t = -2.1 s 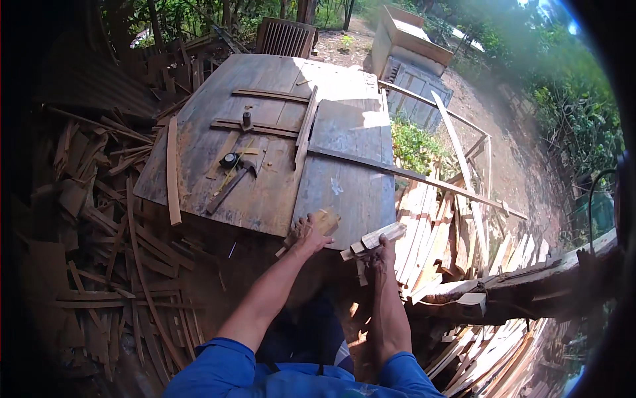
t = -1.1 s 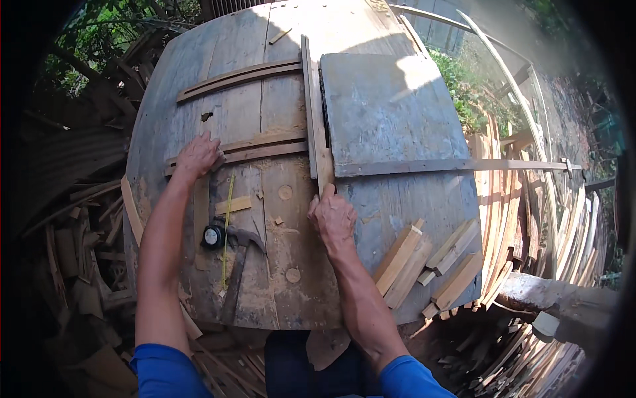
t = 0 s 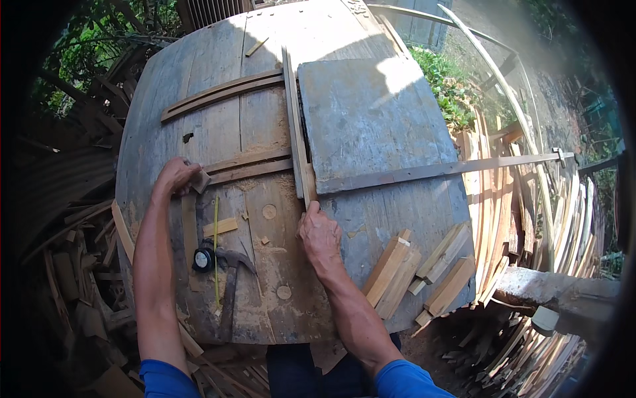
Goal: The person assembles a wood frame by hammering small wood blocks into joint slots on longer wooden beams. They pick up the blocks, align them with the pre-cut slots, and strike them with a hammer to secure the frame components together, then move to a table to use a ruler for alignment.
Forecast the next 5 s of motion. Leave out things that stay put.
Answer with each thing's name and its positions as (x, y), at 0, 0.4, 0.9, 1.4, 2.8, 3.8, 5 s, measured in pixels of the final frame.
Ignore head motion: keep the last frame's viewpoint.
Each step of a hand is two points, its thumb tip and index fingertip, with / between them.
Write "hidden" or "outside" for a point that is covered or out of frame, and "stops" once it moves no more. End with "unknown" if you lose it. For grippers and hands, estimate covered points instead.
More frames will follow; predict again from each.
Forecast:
pinkish wooden block with tenon ends: (387, 270) (387, 270) (387, 270) (387, 270) (387, 270) (380, 282) (371, 197)
left hand: (200, 164)/(191, 177) (199, 166)/(189, 178) (199, 173)/(187, 176) (195, 173)/(183, 168) (197, 165)/(184, 170) (198, 168)/(192, 160) (389, 209)/(372, 168)
right hand: (308, 215)/(313, 217) (306, 214)/(313, 216) (307, 214)/(314, 216) (306, 214)/(315, 215) (305, 216)/(313, 215) (397, 260)/(381, 249) (430, 234)/(440, 209)

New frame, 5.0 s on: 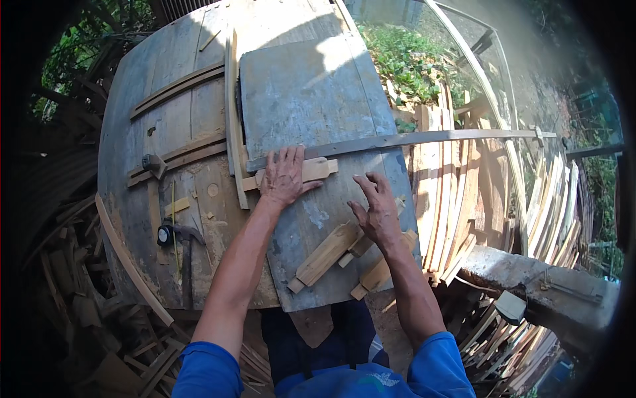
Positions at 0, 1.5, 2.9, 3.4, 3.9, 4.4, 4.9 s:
pinkish wooden block with tenon ends: (292, 174) (286, 158) (288, 147) (299, 156) stops
gray sliding board with long wooden arm: (323, 154) (323, 128) (314, 141) (305, 149) stops
wooden guide fence with slotted rails: (234, 114) (234, 114) (242, 130) (235, 131) (234, 128) (234, 129) (231, 133)
dark clamp knob with wooden block: (153, 164) (153, 164) (153, 164) (152, 185) (151, 185) (151, 190) (149, 192)
left hand: (316, 184)/(294, 147) (320, 167)/(291, 137) (220, 183)/(208, 166) (151, 192)/(144, 193) (148, 198)/(142, 195) (151, 197)/(143, 215) (144, 196)/(137, 194)
right hand: (354, 206)/(360, 180) (418, 232)/(412, 224) (302, 161)/(294, 129) (239, 223)/(257, 199) (251, 220)/(254, 207) stops

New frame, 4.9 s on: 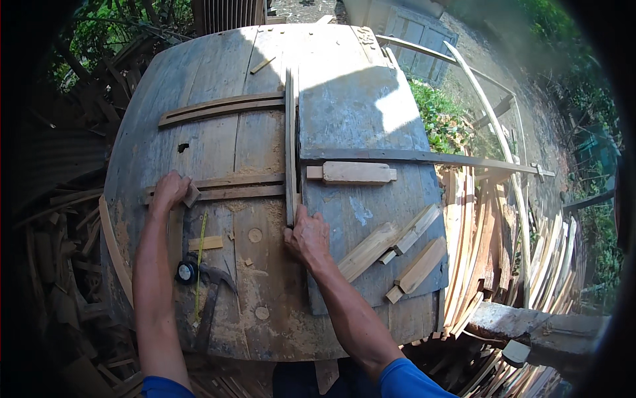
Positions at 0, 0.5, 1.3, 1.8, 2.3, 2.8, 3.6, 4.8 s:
pinkish wooden block with tenon ends: (355, 173) (348, 174) (340, 186) (339, 185) (339, 181) (337, 166) (330, 158) (345, 245)
gray sliding board with long wooden arm: (368, 159) (368, 159) (368, 176) (365, 175) (364, 170) (362, 157) (359, 149) (379, 230)
left hand: (186, 180)/(178, 178) (209, 182)/(200, 169) (372, 199)/(351, 160) (371, 200)/(350, 161) (372, 194)/(350, 158) (371, 180)/(347, 146) (358, 172)/(339, 137) (374, 254)/(357, 224)
right hand: (291, 229)/(302, 217) (368, 160)/(376, 148) (376, 196)/(368, 174) (412, 185)/(416, 155) (433, 176)/(443, 162) (430, 164)/(438, 150) (422, 157)/(433, 148) (417, 258)/(418, 228)

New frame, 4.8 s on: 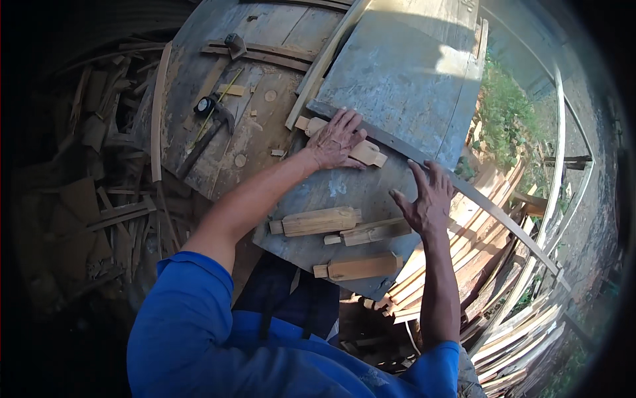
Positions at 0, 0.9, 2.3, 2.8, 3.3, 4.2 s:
pinkish wooden block with tenon ends: (343, 141) (365, 118) stops
tan wooden block with tenon ends: (318, 221) (342, 138) (375, 85) (378, 78) (379, 77) (380, 68)
gray sliding board with long wooden arm: (378, 142) (378, 141) (410, 94) (414, 89) (415, 87) (412, 74)
left hand: (367, 168)/(366, 130) (350, 179)/(360, 123) (391, 110)/(389, 70) (396, 103)/(393, 64) (397, 100)/(394, 63) (396, 91)/(394, 55)
right hand: (401, 196)/(418, 169) (357, 153)/(362, 132) (473, 143)/(489, 136) (476, 136)/(491, 128) (477, 132)/(491, 129) (474, 122)/(490, 119)

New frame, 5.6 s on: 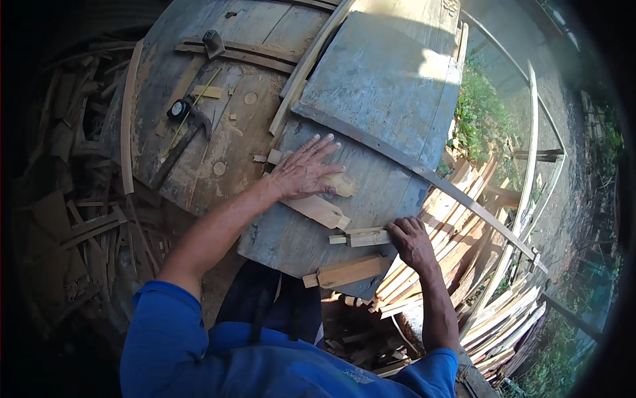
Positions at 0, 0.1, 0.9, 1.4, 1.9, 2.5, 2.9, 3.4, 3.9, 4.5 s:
tan wooden block with tenon ends: (316, 175) (311, 184) (341, 156) stops
pale wooden block with tenon ends: (371, 236) (387, 233) (323, 138) (321, 132) (342, 94) (346, 89) (350, 77) (352, 69) (357, 64) (366, 63)
gray sliding board with long wooden arm: (363, 142) (363, 142) (368, 147) (364, 139) (377, 104) (376, 99) (379, 90) (379, 85) (381, 80) (383, 73)
left hand: (334, 192)/(340, 165) (332, 203)/(337, 177) (347, 168)/(361, 131) (347, 161)/(359, 124) (363, 124)/(376, 95) (372, 124)/(371, 82) (376, 114)/(372, 75) (378, 107)/(374, 69) (379, 101)/(374, 65) (378, 96)/(376, 60)
right hand: (392, 242)/(388, 225) (406, 237)/(404, 221) (372, 181)/(386, 149) (392, 160)/(406, 145) (406, 125)/(418, 114) (408, 120)/(418, 108) (410, 109)/(420, 100) (411, 105)/(422, 97) unknown

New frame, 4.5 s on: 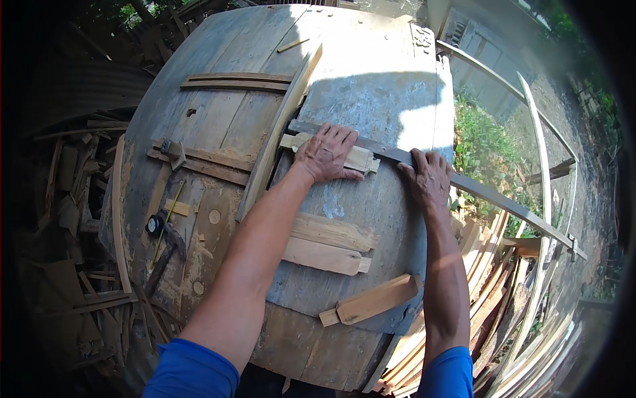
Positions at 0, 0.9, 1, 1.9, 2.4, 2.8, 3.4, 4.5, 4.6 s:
pale wooden block with tenon ends: (331, 153) (297, 275) (301, 287) (330, 225) stops
orange-brown wooden block with tenon ends: (375, 299) (338, 378) (344, 372) (310, 247) (319, 229) (323, 193) (329, 173) (329, 157) (329, 156)
gray sliding board with long wooden arm: (363, 147) (339, 251) (339, 251) (339, 251) (357, 221) (361, 188) (364, 166) (364, 151) (367, 151)
left hand: (360, 180)/(352, 131) (328, 298)/(321, 263) (332, 310)/(324, 278) (325, 288)/(328, 232) (333, 257)/(342, 212) (339, 220)/(356, 183) (346, 197)/(360, 161) unknown
right hand: (399, 165)/(413, 150) (353, 371)/(354, 338) (366, 379)/(363, 356) (329, 271)/(336, 246) (437, 254)/(455, 237) (441, 222)/(458, 205) (445, 201)/(460, 186) (443, 184)/(458, 172) (443, 183)/(459, 172)

